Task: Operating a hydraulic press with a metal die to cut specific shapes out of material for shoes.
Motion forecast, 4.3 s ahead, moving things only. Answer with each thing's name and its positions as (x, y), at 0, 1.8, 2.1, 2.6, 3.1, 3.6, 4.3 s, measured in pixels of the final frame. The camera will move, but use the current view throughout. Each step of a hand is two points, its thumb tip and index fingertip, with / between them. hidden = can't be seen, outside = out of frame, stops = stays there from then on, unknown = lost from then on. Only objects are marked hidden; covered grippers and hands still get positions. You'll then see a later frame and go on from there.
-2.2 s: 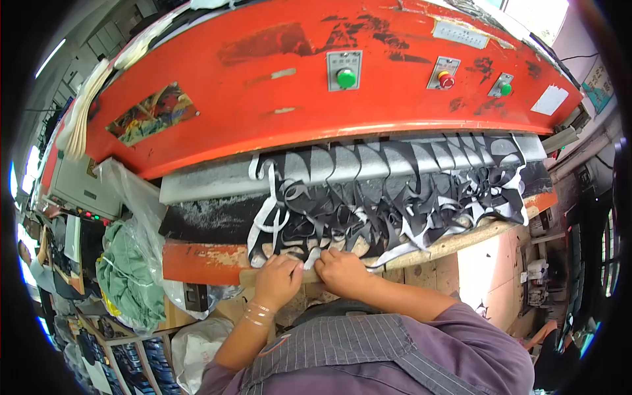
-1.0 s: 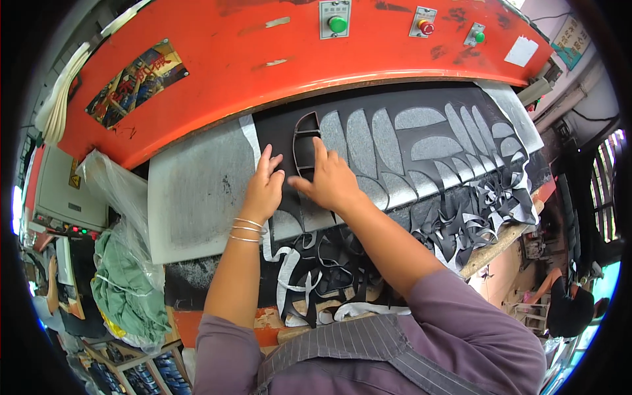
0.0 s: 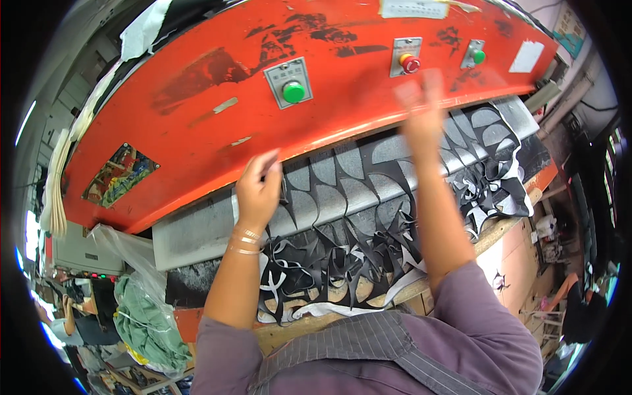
curved metal cutting die: (283, 186) (246, 181) (242, 189) (245, 186) hidden hidden hidden
left hand: (276, 166)/(277, 154) (249, 214)/(238, 192) (248, 216)/(234, 193) (242, 218)/(242, 200) (290, 168)/(290, 159) (309, 271)/(305, 273) (294, 316)/(289, 320)
right hand: (397, 89)/(426, 72) (277, 206)/(287, 198) (264, 223)/(273, 214) (259, 225)/(267, 217) (461, 64)/(466, 60) (531, 106)/(530, 101) (244, 217)/(263, 189)

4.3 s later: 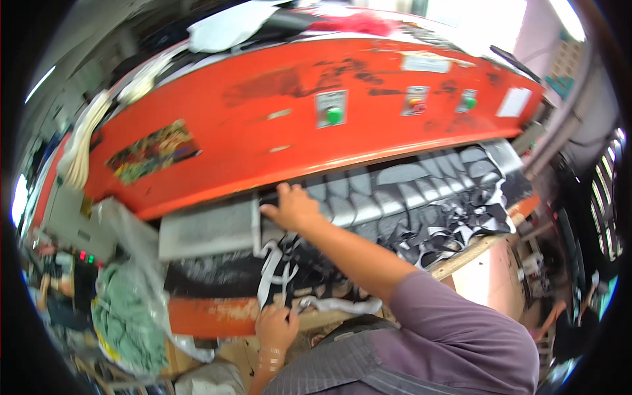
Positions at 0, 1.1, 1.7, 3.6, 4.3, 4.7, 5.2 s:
curved metal cutting die: hidden (261, 249) hidden hidden (402, 238) stops
black material sheet with cutouts: (380, 207) (380, 207) (380, 207) (378, 187) (378, 194) (389, 195) (390, 194)
stack of black cut shoe pieces: hidden (276, 238) (335, 369) hidden hidden hidden hidden
left hand: (293, 313)/(287, 319) (235, 254)/(248, 247) (288, 345)/(296, 341) (308, 206)/(300, 204) (263, 280)/(259, 283) (265, 296)/(260, 299) (383, 202)/(371, 187)
right hand: (261, 212)/(280, 193) (279, 298)/(255, 273) (481, 154)/(479, 149) unknown

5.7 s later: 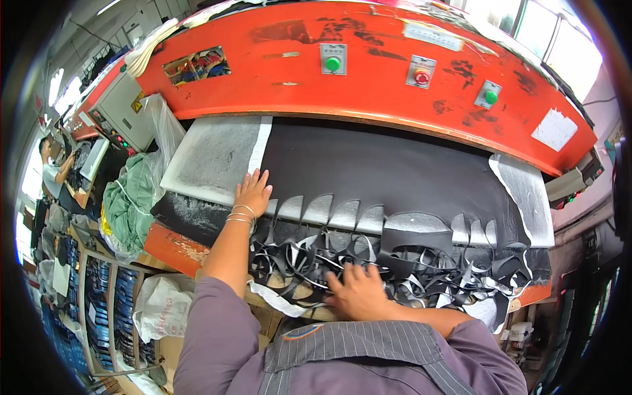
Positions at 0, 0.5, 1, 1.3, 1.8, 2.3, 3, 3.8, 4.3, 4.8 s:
curved metal cutting die: (336, 272) (317, 252) (278, 161) (273, 168) (273, 165) (260, 188) (269, 173) (279, 157) (300, 162) (294, 170)
sliding press table with cutting board and wooden handle: (346, 212) (346, 212) (346, 212) (346, 212) (346, 212) (346, 212) (331, 216) (316, 211) stops
left hand: (273, 187)/(268, 171) (267, 191)/(267, 175) (267, 192)/(262, 167) (265, 197)/(262, 172) (265, 198)/(265, 174) (329, 165)/(331, 159) (271, 280)/(267, 279) (266, 231)/(262, 210) (286, 190)/(287, 175) (292, 167)/(294, 155)
right hand: (329, 300)/(333, 273) (318, 283)/(324, 276) (309, 174)/(306, 172) (291, 200)/(294, 170) (284, 205)/(290, 178) (512, 153)/(525, 154) (368, 222)/(376, 205) (283, 189)/(295, 182) (305, 202)/(314, 187) (381, 159)/(402, 135)

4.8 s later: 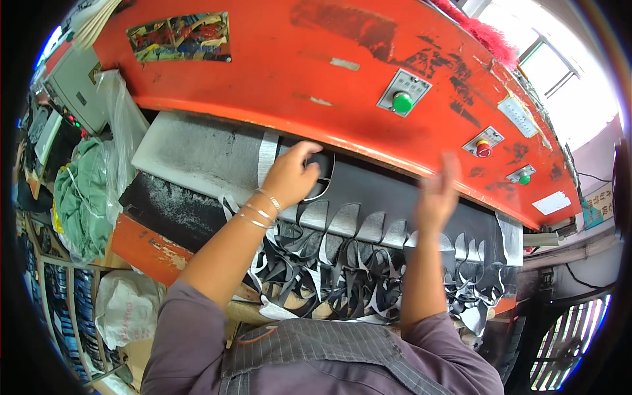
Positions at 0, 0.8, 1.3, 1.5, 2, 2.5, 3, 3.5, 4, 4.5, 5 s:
curved metal cutting die: (321, 173) (320, 177) (320, 180) (320, 163) (349, 167) (342, 174) (342, 174) (342, 174) (342, 174) (370, 169) (372, 176)
sliding press table with cutting board and wooden handle: (331, 222) (335, 230) (335, 221) (337, 228) (337, 228) (337, 228) (337, 228) (345, 233) (347, 227) stops
left hand: (320, 169)/(321, 155) (289, 302)/(276, 302) (286, 305)/(277, 299) (295, 266)/(289, 260) (323, 186)/(326, 170) (319, 181)/(321, 167) (417, 172)/(401, 176) (326, 312)/(321, 311) (332, 275)/(324, 270) (340, 194)/(339, 185) (348, 194)/(351, 185)
right hand: (428, 182)/(450, 162) (498, 225)/(504, 215) (307, 189)/(338, 179) (304, 180)/(325, 161) (345, 202)/(358, 173) (357, 203)/(368, 172) (535, 200)/(545, 204) (332, 329)/(335, 312) (335, 239)/(352, 208) (360, 182)/(375, 166) (370, 219)/(378, 189)

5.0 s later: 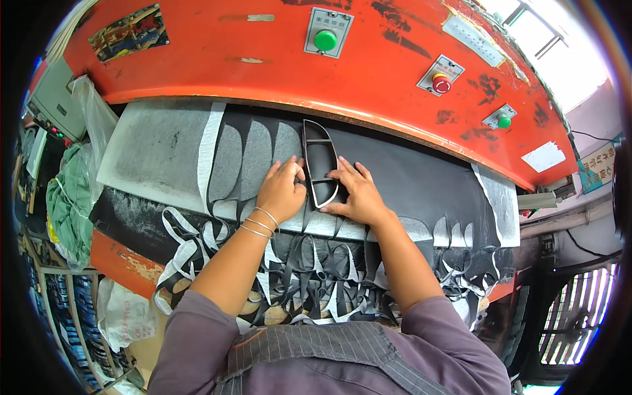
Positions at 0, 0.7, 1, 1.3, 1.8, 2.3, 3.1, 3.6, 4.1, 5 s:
curved metal cutting die: (320, 163) hidden hidden hidden (318, 149) (349, 162) (361, 192) (361, 192) (361, 192) (374, 167)
sliding press table with cutting board and wooden handle: (311, 217) (311, 217) (311, 217) (319, 221) (319, 219) (319, 219) (319, 219) (325, 224) (323, 215) (327, 221)
left hand: (296, 185)/(298, 176) (353, 162)/(333, 171) (299, 309)/(287, 306) (293, 311)/(289, 311) (294, 226)/(293, 212) (320, 188)/(324, 176) (346, 101)/(335, 110) (312, 311)/(300, 311) (303, 308)/(294, 307) (344, 191)/(347, 176)
right hand: (324, 211)/(331, 176) (522, 179)/(539, 180) (318, 336)/(318, 310) (304, 324)/(310, 313) (296, 177)/(322, 156) (341, 204)/(355, 169) (529, 156)/(537, 155) (323, 333)/(327, 311) (321, 322)/(327, 308) (365, 221)/(377, 181)

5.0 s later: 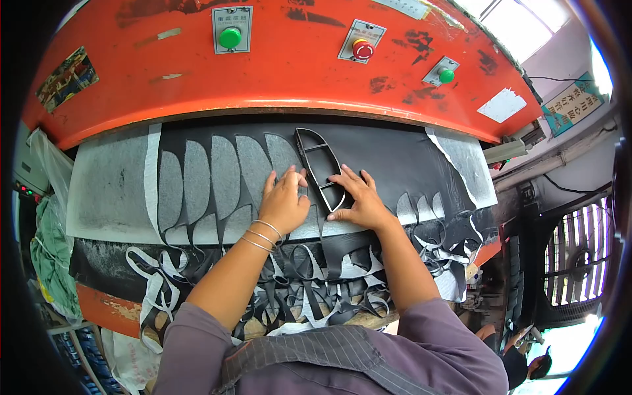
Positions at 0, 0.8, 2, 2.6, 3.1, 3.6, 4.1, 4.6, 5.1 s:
curved metal cutting die: (320, 169) (354, 218) (320, 161) (346, 161) (341, 177) (341, 177) (341, 177) (330, 148) (324, 217)
sliding press table with cutting board and wooden handle: (286, 227) (286, 227) (286, 227) (286, 227) (286, 227) (286, 227) (313, 224) (333, 219) (333, 219)
left hand: (300, 198)/(299, 183) (232, 130)/(219, 149) (329, 253)/(325, 241) (325, 203)/(327, 190) (295, 162)/(289, 166) (346, 302)/(332, 301) (353, 330)/(346, 319) (324, 230)/(322, 218) (339, 233)/(310, 206)
right hand: (328, 224)/(332, 179) (487, 123)/(513, 116) (304, 196)/(318, 169) (344, 209)/(351, 171) (395, 165)/(423, 129) (382, 300)/(384, 269) (355, 319)/(356, 308) (327, 171)/(341, 144) (354, 254)/(340, 226)

